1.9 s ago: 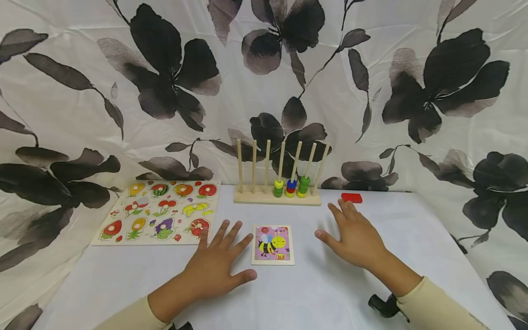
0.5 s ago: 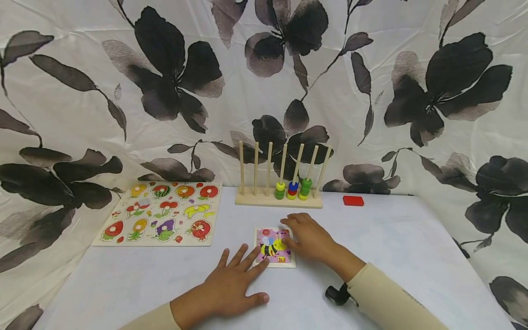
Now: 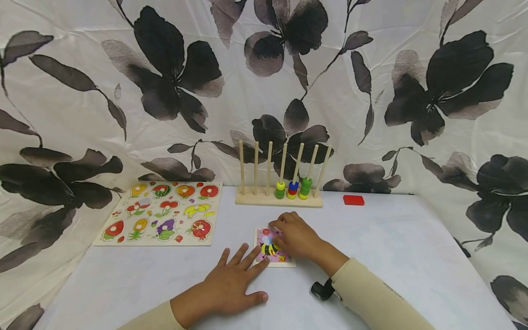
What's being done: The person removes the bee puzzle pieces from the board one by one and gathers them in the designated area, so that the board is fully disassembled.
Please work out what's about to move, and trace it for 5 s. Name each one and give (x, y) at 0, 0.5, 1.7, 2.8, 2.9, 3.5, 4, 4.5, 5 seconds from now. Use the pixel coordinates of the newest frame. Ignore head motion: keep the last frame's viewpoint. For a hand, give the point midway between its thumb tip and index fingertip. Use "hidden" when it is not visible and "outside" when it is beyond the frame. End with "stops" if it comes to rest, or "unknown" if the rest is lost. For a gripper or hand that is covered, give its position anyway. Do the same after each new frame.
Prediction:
pink corner puzzle piece with red flower: (262, 234) (262, 234) (262, 233) (260, 233) (260, 233) (263, 229) (280, 226) (298, 225) (311, 226)
right hand: (263, 232) (259, 231) (260, 232) (255, 232) (255, 232) (258, 228) (276, 226) (293, 226) (306, 226)

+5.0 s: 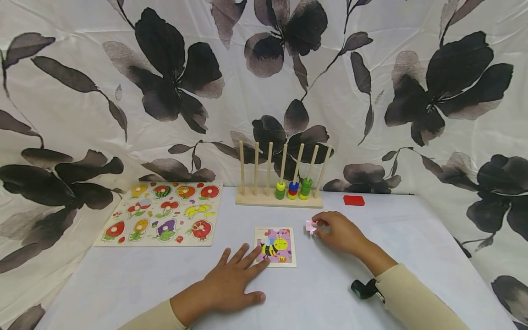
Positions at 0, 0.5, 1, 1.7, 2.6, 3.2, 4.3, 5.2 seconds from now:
pink corner puzzle piece with red flower: (311, 226) (319, 228) stops
right hand: (306, 226) (314, 228) (314, 231) (312, 229) (279, 230) (271, 230) stops

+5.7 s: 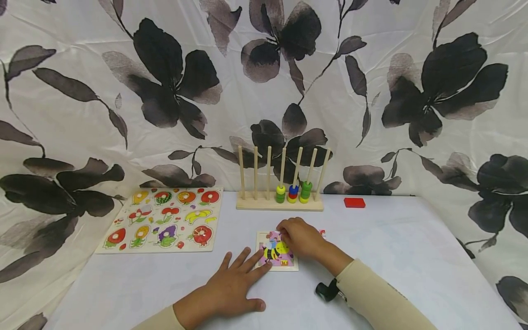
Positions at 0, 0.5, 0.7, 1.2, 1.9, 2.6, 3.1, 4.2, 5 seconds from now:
pink edge puzzle piece: (275, 236) (286, 233) (293, 232) (308, 232) (326, 232) (338, 234) stops
right hand: (271, 233) (283, 230) (290, 230) (305, 230) (323, 229) (334, 231) (334, 233) (328, 232) (290, 238)

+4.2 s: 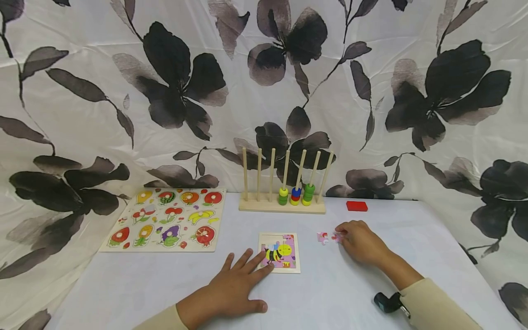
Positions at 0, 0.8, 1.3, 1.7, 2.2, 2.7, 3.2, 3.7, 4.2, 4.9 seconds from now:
pink corner puzzle piece with yellow tab: (289, 240) (289, 240) (289, 240) (289, 240) (289, 239) (286, 239) (286, 239) (293, 237) (310, 236) (337, 235)
right hand: (330, 234) (292, 240) (284, 240) (283, 242) (282, 242) (280, 241) (281, 238) (287, 237) (305, 235) (331, 235)

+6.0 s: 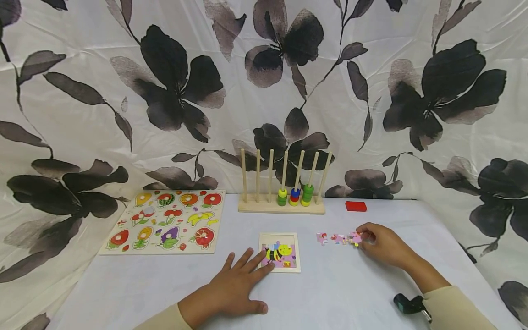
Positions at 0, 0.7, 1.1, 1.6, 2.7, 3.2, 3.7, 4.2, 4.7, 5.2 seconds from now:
right hand: (349, 238) (351, 240) (352, 241) (341, 238) (285, 243) (272, 241) stops

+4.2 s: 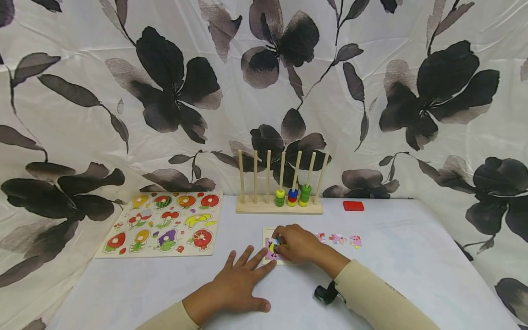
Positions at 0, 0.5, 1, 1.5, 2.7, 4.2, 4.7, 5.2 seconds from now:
puzzle piece with striped bee tail: (271, 245) (272, 245) (272, 244) (272, 243) (297, 242) (328, 250) (324, 256) (323, 255)
right hand: (267, 242) (267, 242) (267, 241) (267, 242) (292, 241) (325, 249) (319, 255) (318, 255)

